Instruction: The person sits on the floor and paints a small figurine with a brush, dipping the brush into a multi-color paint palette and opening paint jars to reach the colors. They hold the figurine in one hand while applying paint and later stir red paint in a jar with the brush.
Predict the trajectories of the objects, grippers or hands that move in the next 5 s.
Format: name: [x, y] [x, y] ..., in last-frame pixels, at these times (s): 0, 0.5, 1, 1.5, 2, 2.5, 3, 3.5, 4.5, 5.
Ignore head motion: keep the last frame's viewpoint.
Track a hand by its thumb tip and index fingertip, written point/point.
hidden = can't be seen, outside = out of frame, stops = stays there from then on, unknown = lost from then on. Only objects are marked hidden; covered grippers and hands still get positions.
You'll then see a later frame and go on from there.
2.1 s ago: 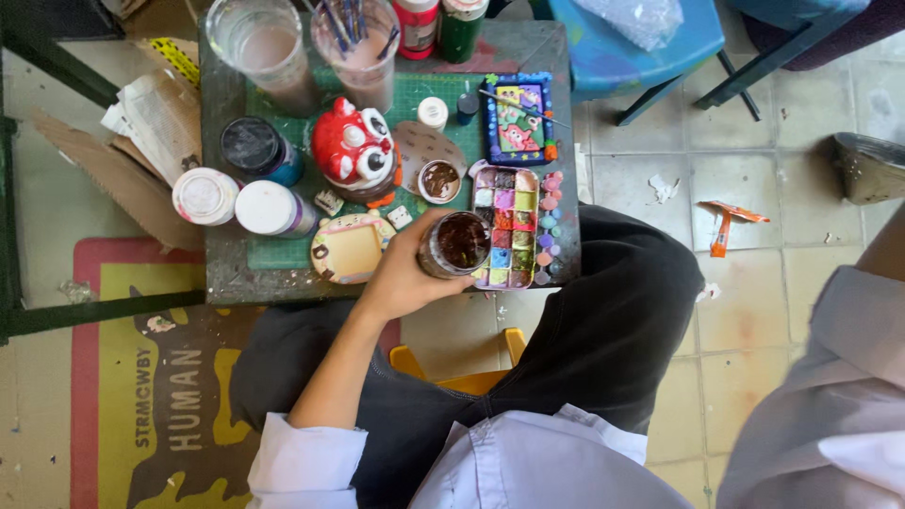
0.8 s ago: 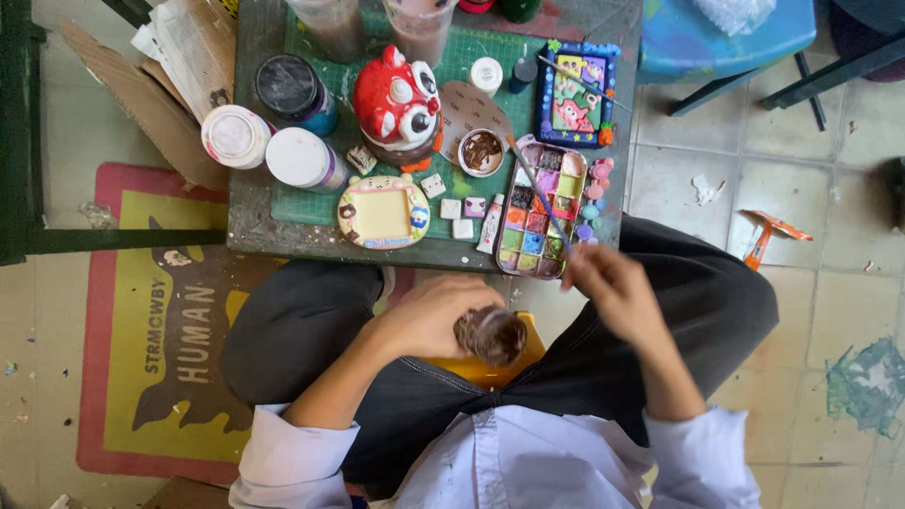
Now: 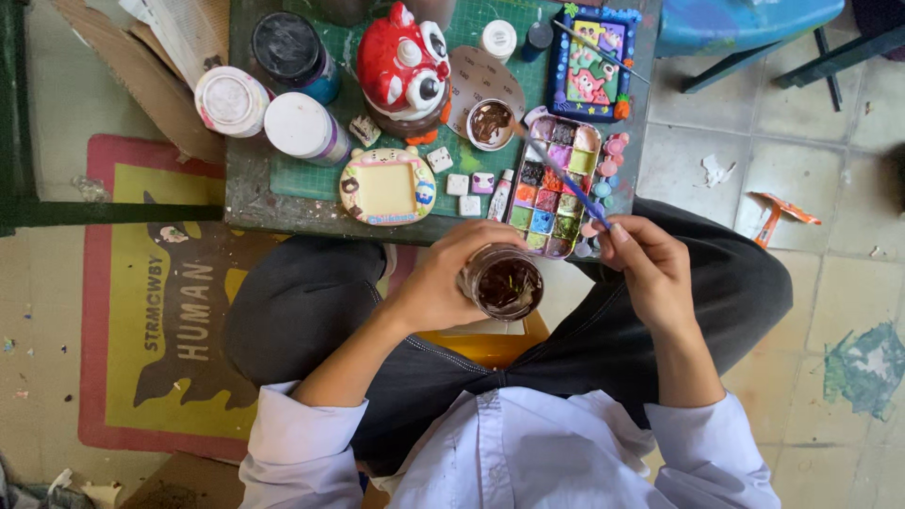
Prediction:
glass jar of brown paint: [502, 281] [505, 300] [510, 333] [468, 298] [265, 231] [267, 202] stops
blue-handled flat paintbrush: [568, 181] [550, 231] [517, 202] [466, 157] [481, 151] [477, 176] [507, 183] [543, 158] [569, 161] [575, 163]
left hand: [515, 311]/[521, 246] [516, 320]/[525, 263] [504, 350]/[527, 299] [470, 325]/[477, 263] [322, 226]/[257, 210] [311, 203]/[240, 195] [314, 229]/[216, 235] [385, 164]/[343, 119] [376, 140]/[339, 101] [376, 144]/[369, 135]
right hand: [615, 233]/[595, 231] [609, 261]/[593, 255] [554, 216]/[543, 217] [526, 163]/[521, 173] [548, 167]/[538, 192] [532, 190]/[524, 187] [566, 195]/[561, 192] [608, 174]/[597, 179] [640, 180]/[627, 185] [649, 182]/[634, 185]

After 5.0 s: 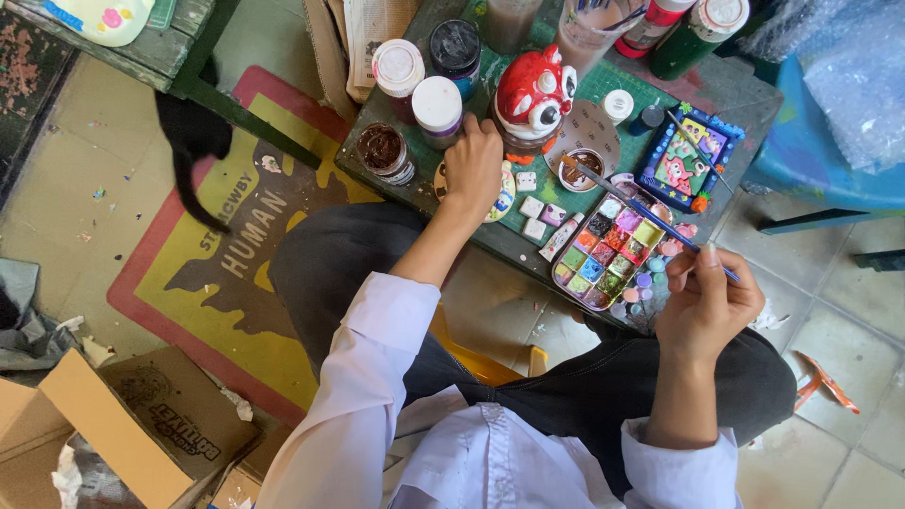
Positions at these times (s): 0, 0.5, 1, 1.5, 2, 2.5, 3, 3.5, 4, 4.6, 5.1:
blue-handled flat paintbrush: [651, 216] [654, 220] [664, 243] [617, 259] [621, 257] [627, 270] [642, 277] [664, 281] [726, 242] [843, 240] outside
small crumpled paint-stained white piece: hidden hidden [505, 203] [513, 228] [517, 238] [518, 240] [527, 252] [530, 260] [514, 238] [489, 157] [478, 142]
left hand: [485, 147]/[483, 137] [482, 147]/[481, 120] [504, 216]/[490, 191] [511, 244]/[505, 219] [514, 243]/[509, 220] [514, 245]/[503, 217] [529, 259]/[518, 229] [533, 262]/[527, 233] [524, 240]/[517, 212] [498, 166]/[502, 163] [497, 166]/[497, 149]
right hand: [710, 253]/[695, 253] [711, 253]/[696, 251] [711, 259]/[697, 258] [679, 268]/[669, 267] [683, 265]/[675, 265] [683, 282]/[683, 280] [685, 279]/[678, 275] [715, 278]/[703, 283] [769, 268]/[762, 260] outside/[866, 269] outside/[892, 296]

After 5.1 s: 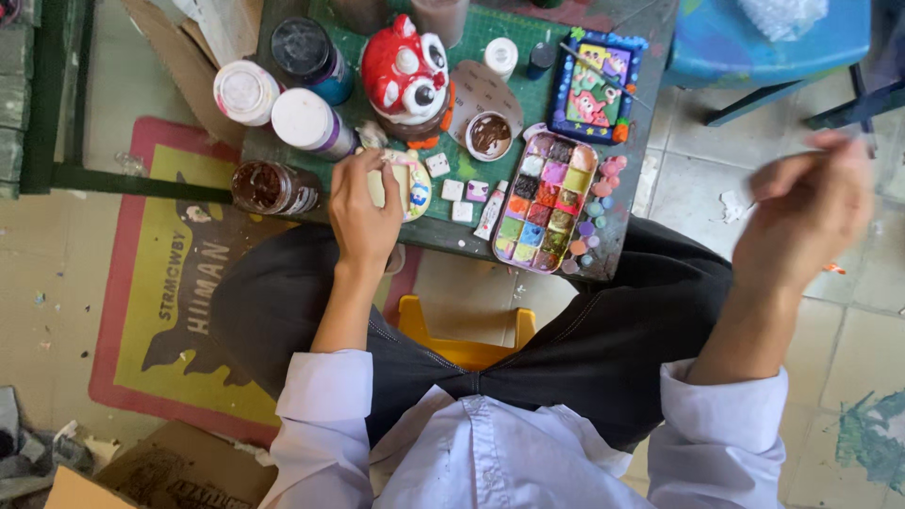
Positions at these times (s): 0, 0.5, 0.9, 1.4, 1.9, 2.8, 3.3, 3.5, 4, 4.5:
glass jar of brown paint: [274, 188] [274, 188] [274, 188] [278, 192] [401, 259] [523, 264] [475, 214] [463, 211] [496, 230] [507, 237]
blue-handled flat paintbrush: [857, 102] [830, 98] [753, 123] [749, 99] [744, 71] [710, 112] [671, 102] [736, 215] [585, 274] [580, 264]
left hand: [384, 166]/[375, 150] [359, 227]/[348, 223] [321, 216]/[233, 202] [323, 197]/[267, 182] [412, 264]/[374, 225] [517, 290]/[511, 229] [491, 241]/[453, 185] [481, 233]/[440, 182] [509, 250]/[479, 192] [517, 261]/[495, 199]
right hand: [853, 176]/[815, 177] [816, 133]/[785, 142] [785, 112]/[765, 133] [747, 126]/[727, 140] [744, 107]/[717, 119] [680, 120]/[664, 121] [689, 173]/[694, 155] [801, 231]/[764, 217] [598, 322]/[608, 281] [584, 299]/[593, 266]

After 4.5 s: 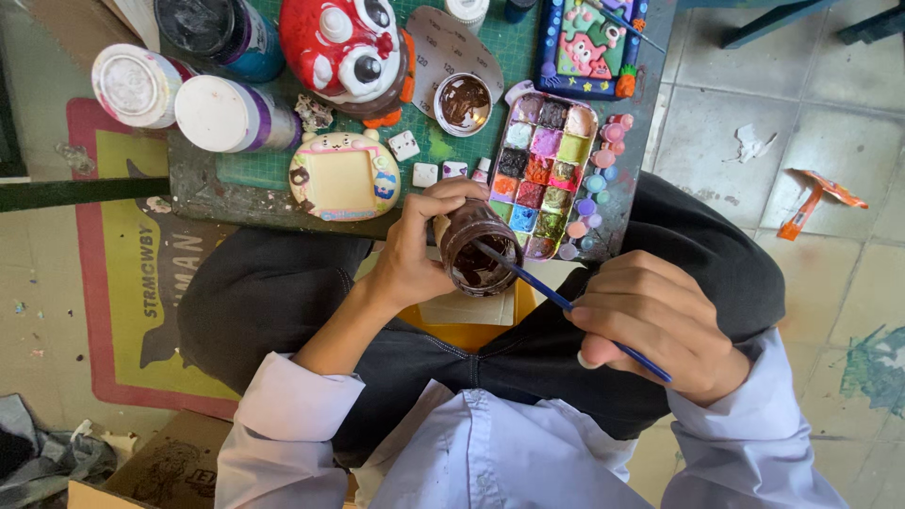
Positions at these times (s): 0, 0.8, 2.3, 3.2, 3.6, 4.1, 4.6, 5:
glass jar of brown paint: [478, 249] [477, 255] [452, 277] [492, 323] [489, 323] [487, 319] [483, 310] [479, 309]
blue-handled flat paintbrush: [566, 305] [568, 268] [612, 212] [591, 204] [595, 202] [586, 203] [592, 199] [594, 197]
left hand: [495, 269]/[458, 205] [495, 272]/[456, 209] [463, 312]/[445, 238] [471, 346]/[520, 255] [469, 345]/[514, 254] [469, 340]/[513, 244] [462, 336]/[503, 239] [464, 339]/[500, 238]
right hand: [572, 354]/[583, 307] [587, 269]/[580, 256] [678, 199]/[652, 202] [650, 193]/[625, 196] [655, 187]/[631, 193] [643, 190]/[620, 194] [646, 189]/[625, 189] [650, 184]/[629, 186]

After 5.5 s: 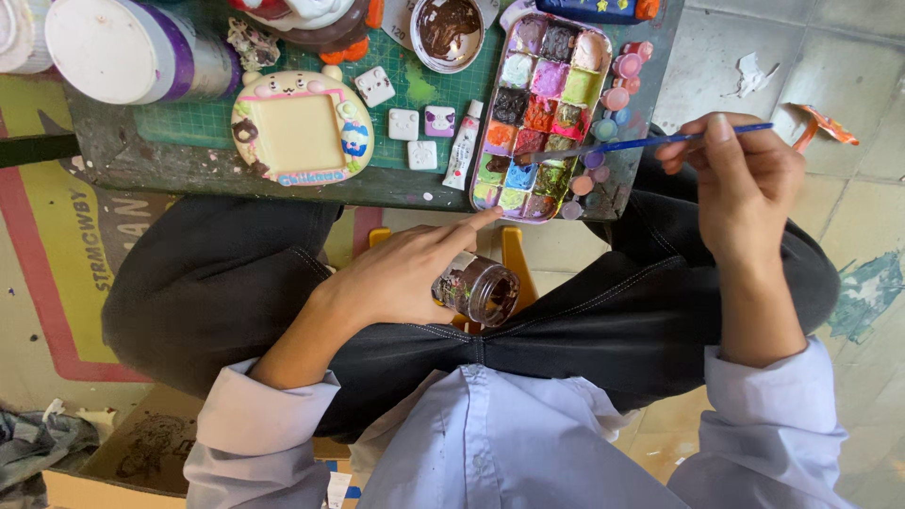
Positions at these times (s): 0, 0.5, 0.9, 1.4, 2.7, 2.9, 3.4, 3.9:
blue-handled flat paintbrush: [643, 143] [627, 145] [604, 164] [600, 174] [602, 190] [602, 187] [618, 183] [592, 172]
right hand: [718, 124]/[686, 138] [714, 115]/[680, 133] [675, 150]/[648, 153] [663, 168]/[643, 164] [666, 194]/[649, 187] [664, 193]/[648, 185] [686, 180]/[667, 175] [667, 165]/[640, 166]

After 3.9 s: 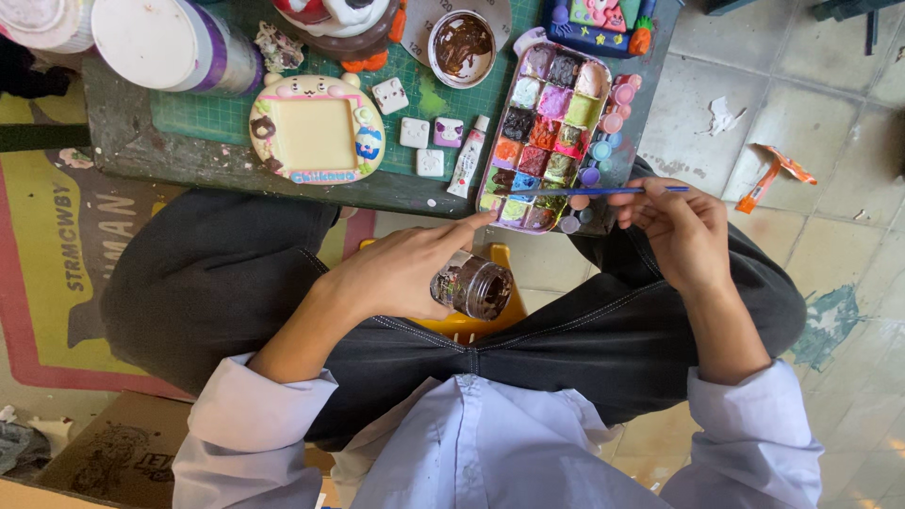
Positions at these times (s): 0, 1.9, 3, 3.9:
glass jar of brown paint: [472, 286] [468, 282] [231, 171] [336, 178]
white jar lid smeared with brown paint: [462, 49] [462, 49] [462, 49] [464, 86]
left hand: [450, 314]/[490, 204] [442, 320]/[490, 197] [281, 225]/[196, 129] [353, 230]/[307, 149]
right hand: [659, 187]/[634, 187] outside outside [475, 132]/[436, 29]

